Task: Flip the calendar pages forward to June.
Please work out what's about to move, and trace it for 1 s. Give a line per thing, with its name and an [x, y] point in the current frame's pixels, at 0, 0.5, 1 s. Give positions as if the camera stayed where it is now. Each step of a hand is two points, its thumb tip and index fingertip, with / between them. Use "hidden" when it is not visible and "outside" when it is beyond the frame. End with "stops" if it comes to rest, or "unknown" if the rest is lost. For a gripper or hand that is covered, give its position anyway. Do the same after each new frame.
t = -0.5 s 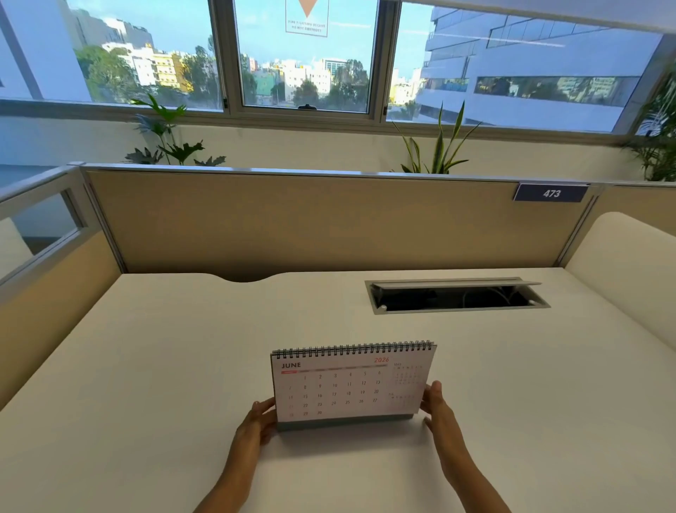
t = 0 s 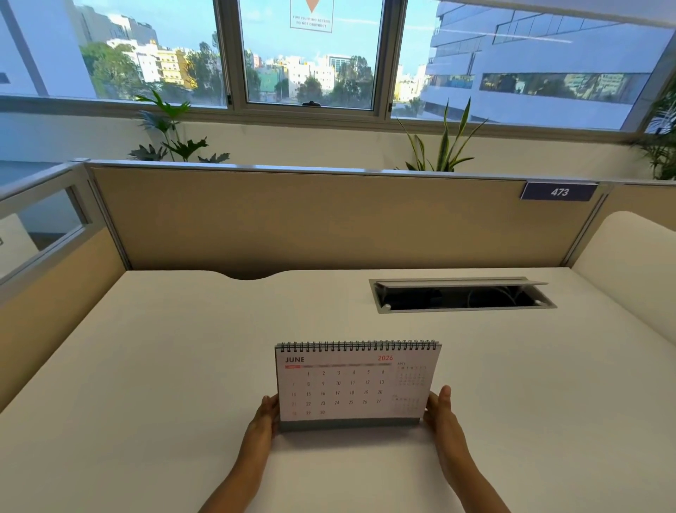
left hand: [267, 396]/[286, 394] [264, 397]/[278, 391] [261, 446]/[264, 414]
right hand: [444, 387]/[408, 385] [445, 383]/[409, 381] [433, 439]/[431, 447]

